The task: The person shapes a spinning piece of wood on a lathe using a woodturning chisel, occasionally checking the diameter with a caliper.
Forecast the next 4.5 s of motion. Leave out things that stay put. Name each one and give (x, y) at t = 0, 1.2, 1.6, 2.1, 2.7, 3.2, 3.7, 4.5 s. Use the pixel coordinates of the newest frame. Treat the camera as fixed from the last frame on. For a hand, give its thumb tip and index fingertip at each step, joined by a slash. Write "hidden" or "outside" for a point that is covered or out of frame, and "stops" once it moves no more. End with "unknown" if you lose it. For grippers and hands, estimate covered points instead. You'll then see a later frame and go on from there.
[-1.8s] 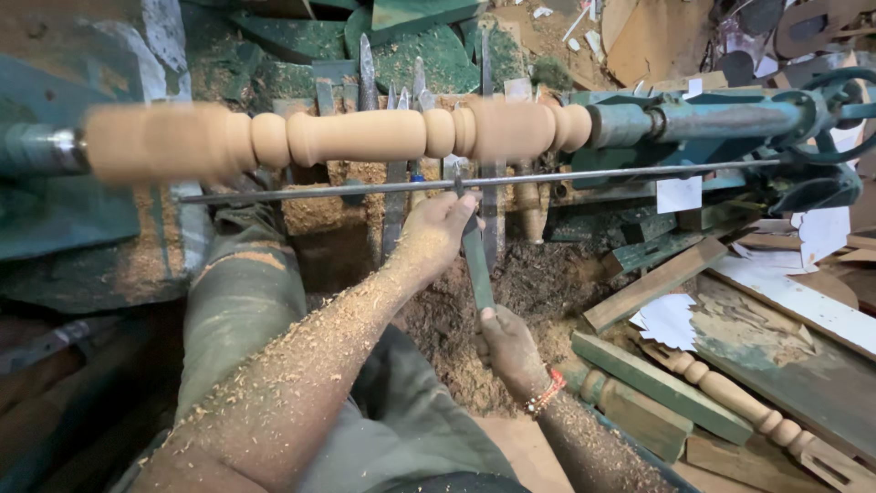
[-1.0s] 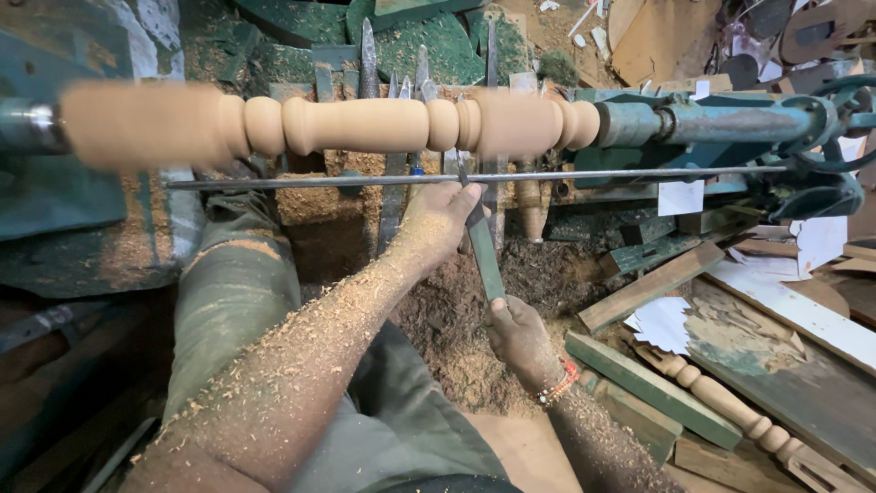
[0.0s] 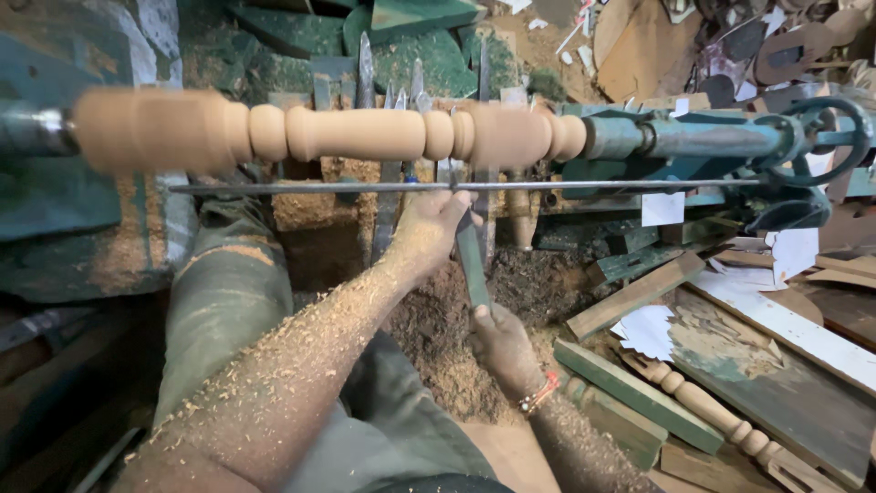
flat green steel turning chisel: (474, 268) (466, 270) (463, 271) (461, 274) (516, 296) (471, 294) (441, 280) (449, 281)
left hand: (463, 196)/(475, 204) (463, 191)/(468, 226) (463, 194)/(469, 222) (460, 193)/(465, 225) (483, 215)/(499, 230) (472, 206)/(487, 215) (455, 198)/(468, 195) (459, 197)/(474, 204)
right hand: (478, 307)/(478, 329) (468, 308)/(465, 330) (461, 309)/(458, 331) (458, 311)/(453, 335) (525, 342)/(542, 326) (473, 340)/(456, 350) (428, 326)/(420, 344) (439, 320)/(433, 342)

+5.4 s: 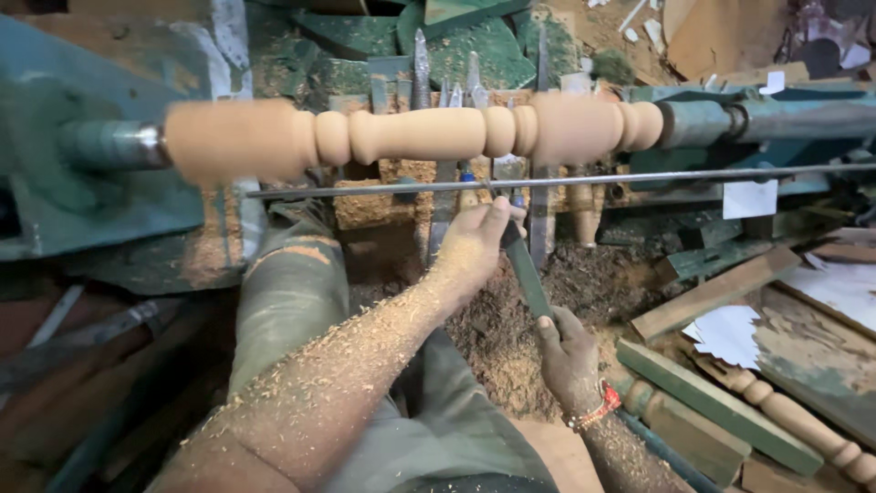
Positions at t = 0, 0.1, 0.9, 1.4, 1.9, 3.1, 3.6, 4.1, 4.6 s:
flat green steel turning chisel: (527, 278) (529, 276) (532, 269) (533, 270) (533, 269) (525, 271) (521, 272) (520, 274) (509, 276)
left hand: (502, 201)/(521, 218) (501, 201)/(520, 220) (510, 204)/(518, 204) (509, 202)/(518, 200) (510, 202)/(509, 213) (508, 198)/(497, 221) (505, 198)/(505, 219) stops
right hand: (543, 318)/(540, 312) (545, 317)/(547, 307) (545, 309)/(542, 285) (546, 308)/(542, 287) (547, 309)/(544, 287) (535, 312)/(526, 299) (533, 316)/(523, 303) (529, 318)/(522, 299) (513, 319)/(501, 315)

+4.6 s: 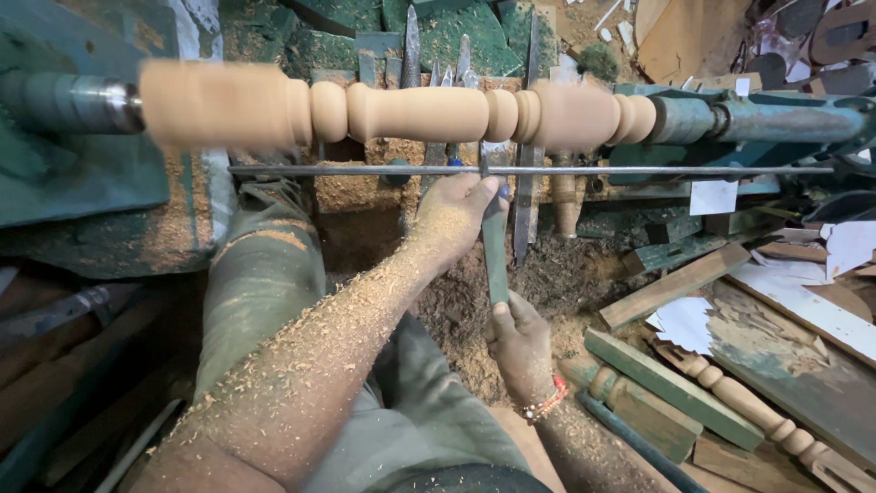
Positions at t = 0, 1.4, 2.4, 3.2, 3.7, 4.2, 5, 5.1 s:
flat green steel turning chisel: (495, 260) (480, 263) (481, 261) (492, 272) (474, 273) (439, 276) stops
left hand: (493, 179)/(497, 206) (489, 177)/(501, 191) (490, 170)/(500, 190) (481, 174)/(501, 202) (485, 184)/(501, 201) (474, 180)/(492, 181) stops
right hand: (498, 304)/(486, 300) (472, 308)/(459, 308) (472, 303)/(462, 296) (487, 319)/(497, 294) (467, 317)/(453, 330) (422, 305)/(405, 316) (413, 306)/(397, 315) (412, 305)/(397, 318)

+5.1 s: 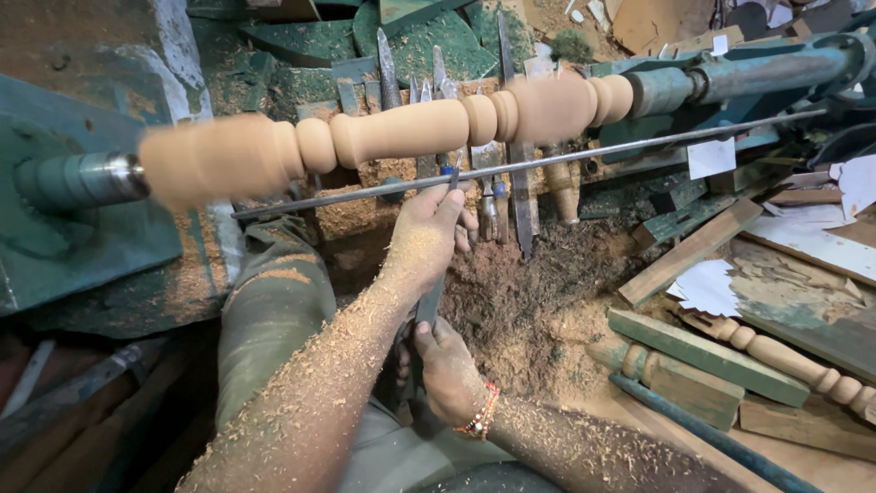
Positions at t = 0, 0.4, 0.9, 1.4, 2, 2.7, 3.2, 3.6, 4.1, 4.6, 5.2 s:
flat green steel turning chisel: (433, 288) (433, 287) (431, 287) (434, 287) (445, 284) (439, 286) (435, 287) (437, 286) (445, 283) (464, 275) (468, 270)
right hand: (417, 321)/(403, 335) (418, 322)/(408, 339) (413, 318)/(401, 325) (416, 320)/(406, 334) (432, 321)/(423, 337) (427, 323)/(417, 337) (419, 322)/(409, 337) (421, 321)/(412, 336) (430, 319)/(423, 335) (461, 314)/(455, 329) (466, 310)/(463, 330)

